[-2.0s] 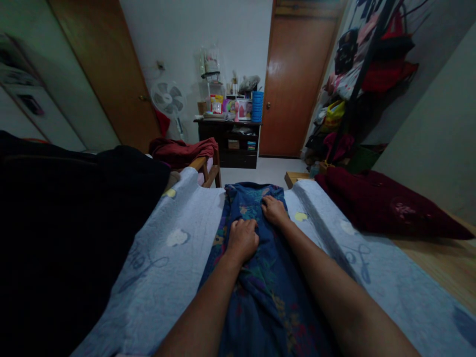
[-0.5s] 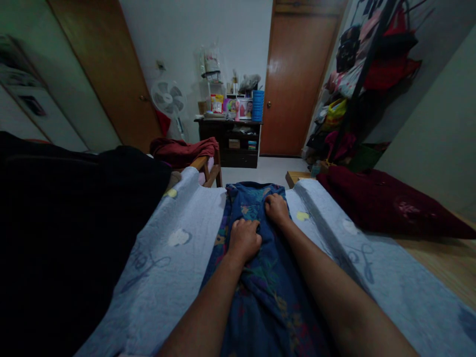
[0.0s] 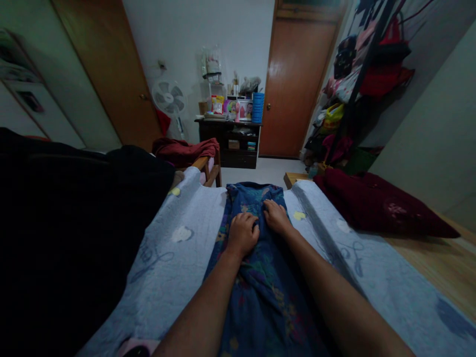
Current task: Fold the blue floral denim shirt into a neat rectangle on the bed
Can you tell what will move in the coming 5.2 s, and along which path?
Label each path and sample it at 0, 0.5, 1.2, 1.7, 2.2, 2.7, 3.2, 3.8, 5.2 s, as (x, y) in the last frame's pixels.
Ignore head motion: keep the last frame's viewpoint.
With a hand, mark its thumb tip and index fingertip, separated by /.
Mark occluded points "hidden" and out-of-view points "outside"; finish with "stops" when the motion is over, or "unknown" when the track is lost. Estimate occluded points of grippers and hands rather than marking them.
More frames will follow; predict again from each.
blue floral denim shirt: (263, 268) (259, 273) (257, 274) (257, 275) (256, 276) (258, 272) (259, 269) (255, 268) (255, 266)
left hand: (255, 225)/(258, 219) (240, 224)/(233, 213) (233, 215)/(235, 207) (238, 212)/(238, 205) (247, 215)/(245, 207) (257, 224)/(256, 214) (258, 227)/(253, 215) (243, 209)/(238, 200) (244, 199)/(239, 190)
right hand: (265, 212)/(262, 203) (259, 229)/(260, 217) (253, 223)/(249, 223) (260, 224)/(256, 218) (269, 220)/(265, 217) (274, 227)/(271, 232) (277, 229)/(275, 237) (277, 230)/(274, 232) (280, 231)/(274, 228)

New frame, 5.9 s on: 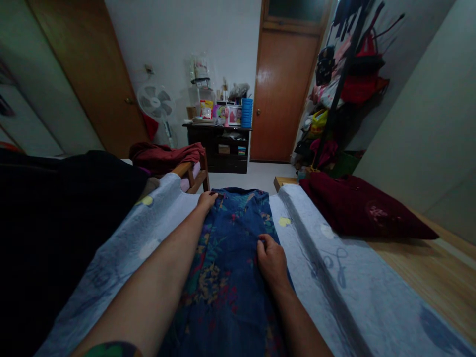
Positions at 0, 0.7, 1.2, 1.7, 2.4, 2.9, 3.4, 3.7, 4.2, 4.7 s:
blue floral denim shirt: (231, 274) (230, 270) (228, 273) (228, 274) (231, 285) (238, 286) (238, 309) (237, 323) (235, 343) (236, 343)
right hand: (261, 241)/(257, 237) (261, 242)/(257, 237) (261, 242)/(257, 237) (261, 241)/(257, 237) (261, 241)/(258, 237) (261, 243)/(259, 236) (259, 255)/(258, 239) (255, 311)/(255, 282) outside outside

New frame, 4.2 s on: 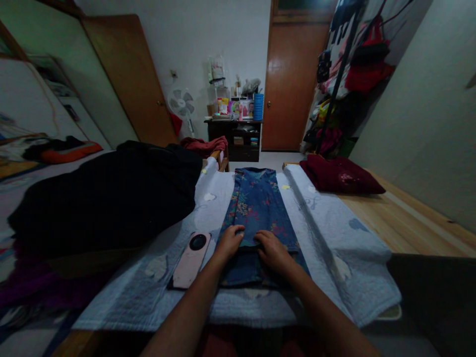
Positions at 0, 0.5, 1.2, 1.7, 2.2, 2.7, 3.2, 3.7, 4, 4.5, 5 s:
left hand: (242, 234)/(245, 228) (237, 233)/(237, 226) (230, 235)/(232, 227) (243, 238)/(248, 231) (255, 246)/(251, 230) (255, 246)/(252, 229) (246, 236)/(247, 229) (247, 238)/(248, 225) (247, 231)/(248, 220) (251, 224)/(246, 212) (249, 211)/(245, 202)
right hand: (261, 249)/(252, 239) (260, 247)/(249, 240) (262, 249)/(256, 245) (260, 243)/(252, 241) (252, 220)/(254, 209) (254, 209)/(260, 200) (252, 222)/(254, 210) (253, 245)/(254, 228) stops

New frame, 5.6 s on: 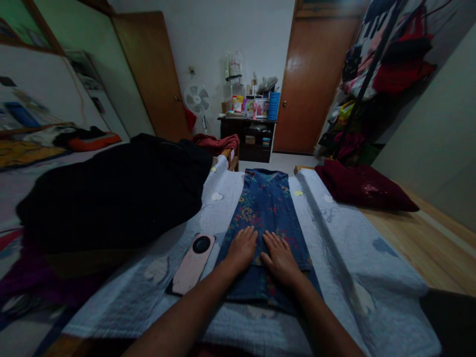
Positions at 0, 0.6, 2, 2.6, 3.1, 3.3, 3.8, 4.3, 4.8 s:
left hand: (254, 244)/(257, 233) (264, 254)/(258, 232) (265, 254)/(259, 232) (265, 216)/(266, 209) (271, 205)/(268, 196) (271, 205)/(267, 196) (271, 205)/(267, 196) (274, 209)/(268, 196) unknown
right hand: (263, 253)/(263, 236) (259, 231)/(258, 220) (261, 217)/(267, 207) (283, 209)/(281, 203) (279, 211)/(279, 200) (280, 208)/(279, 200) (283, 200)/(279, 198) (280, 202)/(279, 199) (281, 207)/(280, 206)

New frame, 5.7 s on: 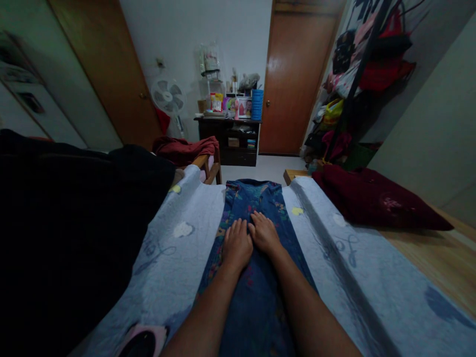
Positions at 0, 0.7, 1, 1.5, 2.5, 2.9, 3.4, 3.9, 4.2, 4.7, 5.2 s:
blue floral denim shirt: (255, 268) (255, 261) (256, 260) stops
left hand: (248, 234)/(246, 222) (252, 235)/(245, 221) (252, 235)/(245, 221) (258, 206)/(256, 201) (262, 203)/(260, 202) (261, 201)/(260, 203) (264, 201)/(260, 203) (263, 201)/(261, 195) (264, 204)/(259, 195) (259, 202)/(259, 198) (258, 206)/(257, 203)
right hand: (250, 225)/(249, 216) (267, 196)/(266, 199) (272, 195)/(269, 196) (270, 195)/(270, 189) (267, 196)/(268, 193) (271, 194)/(269, 189) (274, 197)/(269, 191) (274, 197)/(270, 191) (272, 197)/(269, 192) (273, 192)/(267, 187) (262, 201)/(259, 193)

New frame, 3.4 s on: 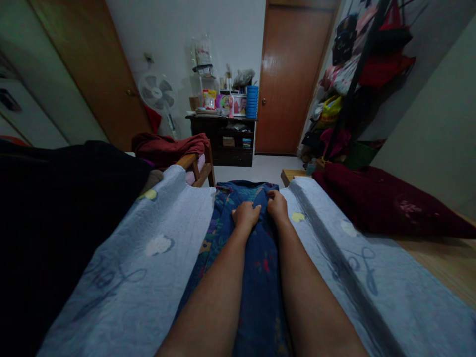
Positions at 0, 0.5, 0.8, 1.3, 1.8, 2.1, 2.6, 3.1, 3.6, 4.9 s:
left hand: (260, 206)/(255, 208) (258, 206)/(256, 199) (259, 210)/(254, 199) (254, 207)/(253, 202) (253, 212)/(251, 209) (250, 207)/(248, 205) (230, 205)/(228, 199) (227, 205)/(227, 198) (237, 210)/(239, 206) (237, 202)/(231, 193)
right hand: (271, 201)/(265, 194) (270, 201)/(266, 194) (269, 201)/(265, 195) (270, 195)/(263, 190) (257, 205)/(254, 197) (258, 205)/(256, 195) (247, 212)/(242, 209) (252, 213)/(254, 215) (253, 225)/(255, 223) (245, 210)/(249, 200)

